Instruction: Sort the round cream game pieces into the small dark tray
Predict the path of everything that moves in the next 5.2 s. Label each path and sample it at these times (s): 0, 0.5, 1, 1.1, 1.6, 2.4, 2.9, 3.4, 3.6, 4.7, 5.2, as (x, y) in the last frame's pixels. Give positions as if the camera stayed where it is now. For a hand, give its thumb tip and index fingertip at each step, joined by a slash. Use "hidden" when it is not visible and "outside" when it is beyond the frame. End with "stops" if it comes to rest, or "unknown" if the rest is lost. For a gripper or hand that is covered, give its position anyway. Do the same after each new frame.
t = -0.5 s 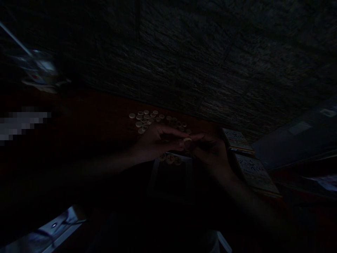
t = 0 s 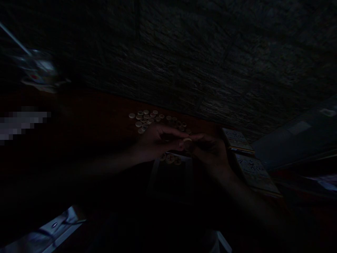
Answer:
round cream game piece with black character: (187, 143) (185, 138) (186, 141) (185, 139) (186, 141) (186, 141) (181, 153) hidden hidden hidden hidden
left hand: (188, 146)/(190, 137) (187, 138)/(186, 132) (189, 144)/(188, 139) (188, 141)/(188, 137) (188, 136)/(189, 137) (188, 139)/(188, 141) (178, 129)/(179, 135) (178, 131)/(179, 136) (178, 130)/(179, 136) (165, 121)/(167, 127) (168, 128)/(171, 128)
right hand: (185, 143)/(187, 140) (186, 145)/(187, 133) (185, 148)/(184, 136) (185, 148)/(184, 135) (185, 148)/(183, 134) (186, 149)/(186, 139) (186, 160)/(180, 153) (184, 164)/(177, 160) (184, 164)/(175, 159) (201, 134)/(195, 134) (203, 132)/(197, 132)

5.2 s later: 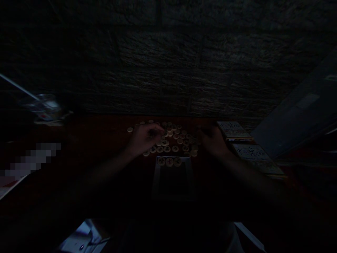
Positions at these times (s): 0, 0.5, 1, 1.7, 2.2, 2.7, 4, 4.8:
left hand: (163, 133)/(165, 133) (168, 143)/(170, 144) (167, 142)/(169, 142) (162, 139)/(167, 137) (164, 140)/(168, 137) (162, 140)/(167, 137) (158, 133)/(163, 133) (159, 135)/(163, 135)
right hand: (196, 130)/(191, 131) (188, 144)/(188, 145) (190, 143)/(188, 145) (194, 140)/(191, 142) (190, 142)/(183, 142) (193, 141)/(187, 142) (198, 131)/(193, 128) (193, 128)/(192, 137)

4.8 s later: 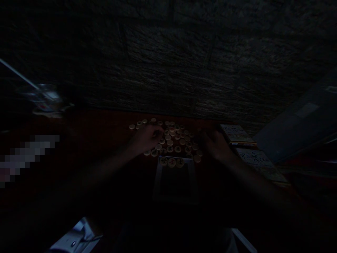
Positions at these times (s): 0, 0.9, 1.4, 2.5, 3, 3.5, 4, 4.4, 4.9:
round cream game piece with red character: hidden hidden (170, 133) (183, 140) (184, 142) stops
left hand: (161, 134)/(166, 135) (158, 127)/(163, 126) (171, 135)/(175, 139) (185, 147)/(188, 139) (186, 141)/(189, 138) (187, 148)/(190, 139) (187, 147)/(189, 138) (186, 140)/(188, 138) (188, 148)/(190, 141)
right hand: (198, 129)/(195, 139) (188, 146)/(179, 145) (188, 142)/(180, 138) (184, 142)/(183, 143) (184, 140)/(182, 144) (183, 143)/(184, 146) (184, 141)/(184, 146) (181, 148)/(183, 143) (184, 139)/(186, 146)

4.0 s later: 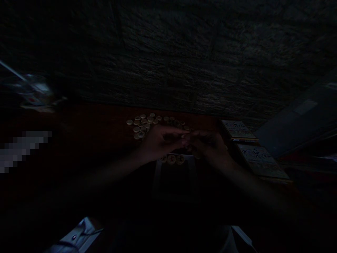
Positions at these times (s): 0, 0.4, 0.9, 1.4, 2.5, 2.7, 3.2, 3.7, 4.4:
left hand: (188, 143)/(190, 134) (187, 136)/(189, 134) (189, 145)/(192, 137) (187, 139)/(188, 131) (190, 139)/(188, 141) (189, 143)/(187, 142) stops
right hand: (185, 137)/(184, 142) (182, 144)/(184, 139) (185, 135)/(187, 142) (187, 134)/(185, 135) (185, 145)/(183, 134) stops

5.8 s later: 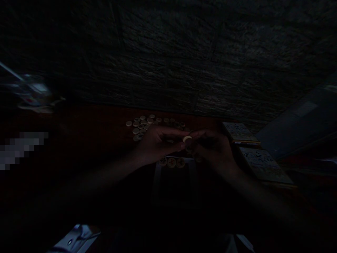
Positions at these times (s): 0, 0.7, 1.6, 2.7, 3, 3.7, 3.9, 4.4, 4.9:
round cream game piece with red character: (187, 140) (188, 143) (191, 138) (186, 138) (186, 144) (189, 162) (189, 163) stops
left hand: (189, 147)/(190, 135) (191, 149)/(194, 138) (190, 140)/(187, 135) (188, 141)/(185, 133) (186, 137)/(184, 135) (182, 137)/(183, 139) (182, 137)/(183, 139) (165, 116)/(167, 120) (144, 103)/(147, 105)
right hand: (186, 142)/(189, 139) (187, 142)/(189, 143) (190, 143)/(190, 137) (187, 145)/(183, 137) (187, 149)/(184, 141) (196, 167)/(188, 166) (194, 167)/(187, 164) (194, 156)/(191, 157) (192, 145)/(183, 141)

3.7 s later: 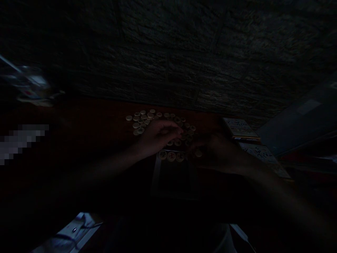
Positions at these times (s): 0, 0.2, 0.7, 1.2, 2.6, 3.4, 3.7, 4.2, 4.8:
round cream game piece: hidden hidden hidden hidden hidden (149, 116) (151, 115) (161, 111) (180, 87)
left hand: (182, 131)/(184, 133) (182, 131)/(183, 133) (165, 110)/(167, 114) (144, 97)/(147, 99) (148, 114)/(153, 112) (150, 115)/(153, 118) (153, 116)/(155, 114) (165, 111)/(165, 106) (182, 86)/(183, 88)
right hand: (195, 161)/(187, 160) (193, 161)/(186, 158) (193, 151)/(191, 151) (192, 139)/(184, 135) (193, 140)/(181, 135) (190, 139)/(181, 135) (188, 140)/(180, 135) (197, 129)/(190, 127) (201, 122)/(195, 121)

